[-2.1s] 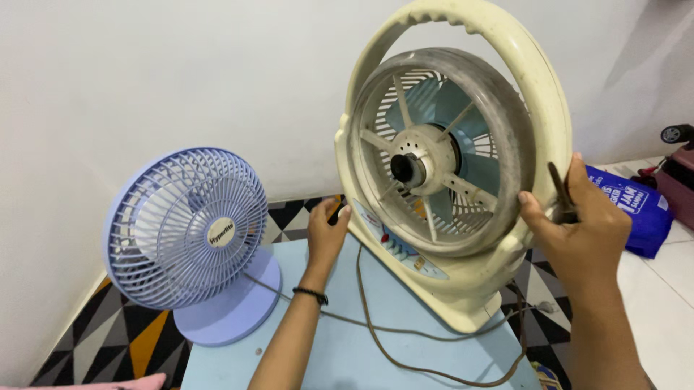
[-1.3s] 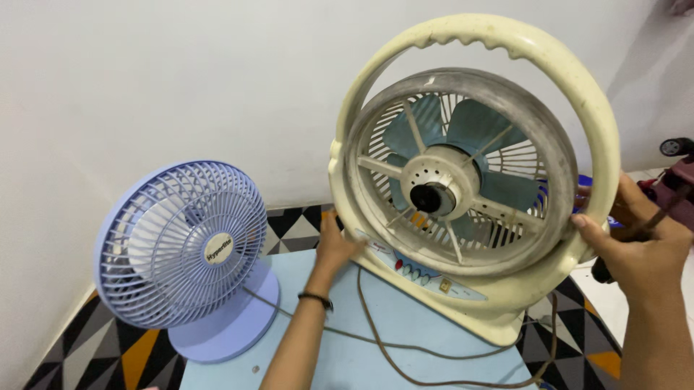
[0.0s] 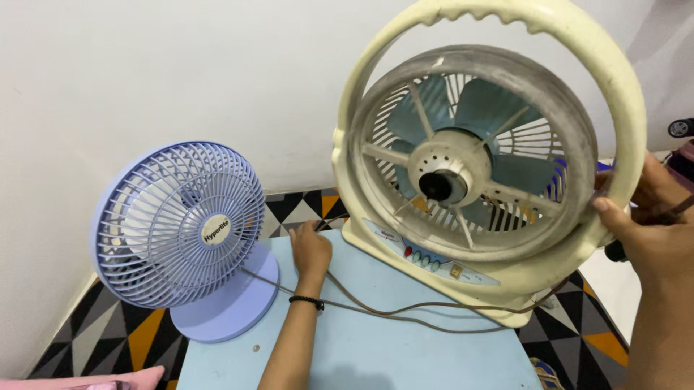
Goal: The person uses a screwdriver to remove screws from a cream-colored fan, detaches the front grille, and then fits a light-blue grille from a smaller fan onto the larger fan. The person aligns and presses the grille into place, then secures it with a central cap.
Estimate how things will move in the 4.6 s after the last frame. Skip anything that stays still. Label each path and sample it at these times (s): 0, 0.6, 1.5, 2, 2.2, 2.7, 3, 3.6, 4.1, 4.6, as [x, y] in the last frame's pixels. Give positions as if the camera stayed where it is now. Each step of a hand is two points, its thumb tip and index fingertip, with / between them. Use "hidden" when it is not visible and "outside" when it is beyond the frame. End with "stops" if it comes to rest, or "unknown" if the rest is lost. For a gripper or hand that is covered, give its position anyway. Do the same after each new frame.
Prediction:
large cream box fan: [477, 170] [465, 173] [430, 168] [428, 169] [432, 165] [388, 202] stops
dark-handled screwdriver: [645, 233] [646, 225] [592, 190] [428, 289] [431, 326] [399, 314] [378, 303] [389, 279] [389, 277] [382, 279]
left hand: [318, 235]/[314, 219] [356, 200]/[348, 182] [325, 226]/[302, 204] [325, 230]/[302, 207] [324, 231]/[302, 208] [322, 295]/[301, 269] [256, 343]/[245, 326] outside outside outside
right hand: [592, 204]/[616, 155] [582, 200]/[606, 164] [561, 179]/[586, 161] [405, 293]/[413, 270] [366, 307]/[381, 283] [348, 315]/[345, 299] [330, 312]/[322, 296] [327, 313]/[321, 289] [330, 315]/[323, 289] [328, 319]/[320, 290]

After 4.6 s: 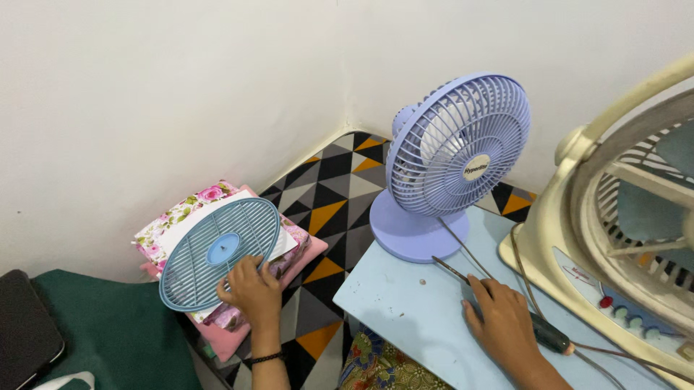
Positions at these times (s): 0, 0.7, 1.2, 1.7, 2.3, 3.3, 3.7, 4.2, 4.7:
dark-handled screwdriver: [512, 311] [515, 312] [521, 314] [498, 308] stops
light-blue round fan grille: [221, 252] [242, 245] [246, 249] [249, 242] [253, 223] [284, 249] [295, 262] [368, 243] [567, 273]
small blue center cap: [223, 248] [244, 242] [252, 243] [252, 239] [219, 227] [200, 259] [201, 262] [203, 267] hidden
left hand: [268, 262]/[261, 259] [288, 256]/[273, 250] [257, 250]/[253, 244] [252, 247]/[252, 245] [223, 244]/[223, 239] [238, 269]/[219, 247] [229, 260]/[224, 254] [264, 222]/[269, 216] [427, 221]/[435, 208]
right hand: [465, 305]/[471, 276] [466, 306]/[472, 279] [468, 305]/[472, 279] [324, 273]/[331, 249] [314, 248]/[316, 242] [362, 254]/[358, 255] [395, 253]/[391, 269] [459, 284]/[461, 283] [619, 347]/[622, 338]

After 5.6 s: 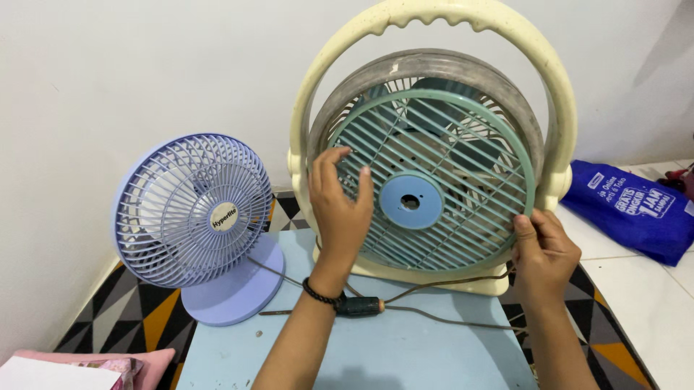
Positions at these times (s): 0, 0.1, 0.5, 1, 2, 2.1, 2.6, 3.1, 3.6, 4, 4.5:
light-blue round fan grille: [425, 182] [427, 177] [424, 175] [420, 167] stops
left hand: [367, 171]/[348, 151] [384, 189]/[362, 164] [430, 222]/[390, 173] [422, 219]/[393, 171] [418, 216]/[388, 166] [419, 216]/[388, 168] [428, 216]/[390, 170] [426, 214]/[382, 168] [440, 213]/[384, 172] [439, 203]/[375, 178] [437, 207]/[382, 168]
right hand: [520, 216]/[516, 206] [523, 212]/[518, 204] [519, 209]/[516, 201] [553, 216]/[587, 200] [529, 180]/[566, 150] [522, 181]/[567, 151] [512, 181]/[565, 150] [513, 181]/[566, 153] [519, 180]/[562, 153] stops

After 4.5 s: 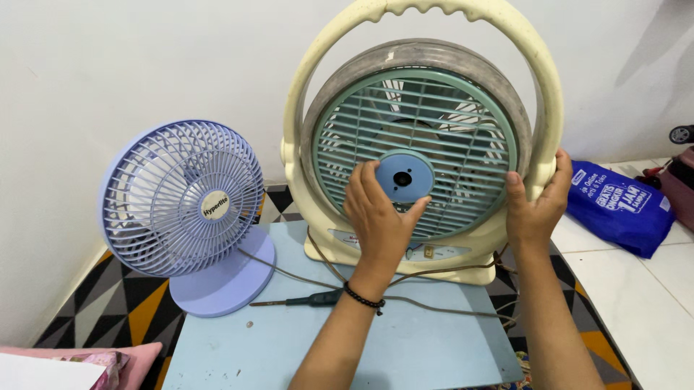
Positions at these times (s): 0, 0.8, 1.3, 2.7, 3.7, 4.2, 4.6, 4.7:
left hand: [428, 201]/[375, 161] [405, 215]/[397, 163] [423, 205]/[376, 162] [426, 214]/[379, 162] [398, 204]/[421, 157] [437, 203]/[387, 159] [411, 205]/[415, 155] [404, 202]/[421, 156]
right hand: [508, 173]/[552, 149] [498, 172]/[552, 150] [525, 166]/[551, 150] [520, 168]/[552, 150] [522, 169]/[558, 152] stops

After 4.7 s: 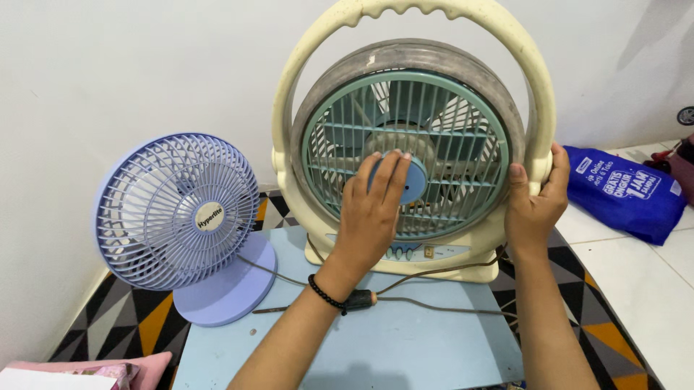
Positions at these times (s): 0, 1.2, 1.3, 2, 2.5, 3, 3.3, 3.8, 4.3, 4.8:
left hand: [393, 202]/[405, 156] [396, 205]/[393, 157] [388, 195]/[404, 155] [419, 207]/[376, 159] [394, 202]/[407, 160] [412, 213]/[373, 171] [422, 205]/[369, 162] [403, 209]/[388, 158] [400, 214]/[393, 159] [418, 209]/[369, 165]

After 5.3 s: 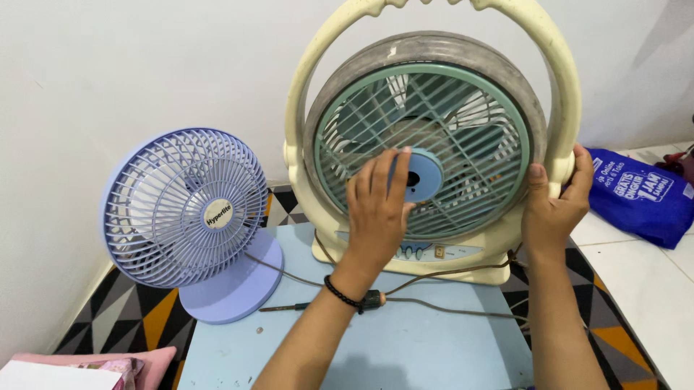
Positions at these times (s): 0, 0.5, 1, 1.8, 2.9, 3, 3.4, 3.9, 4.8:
left hand: [412, 203]/[407, 151] [424, 219]/[404, 160] [433, 206]/[397, 155] [424, 212]/[399, 160] [406, 204]/[433, 168] [409, 213]/[428, 174] [440, 206]/[392, 161] [421, 210]/[415, 154] [435, 207]/[396, 157]

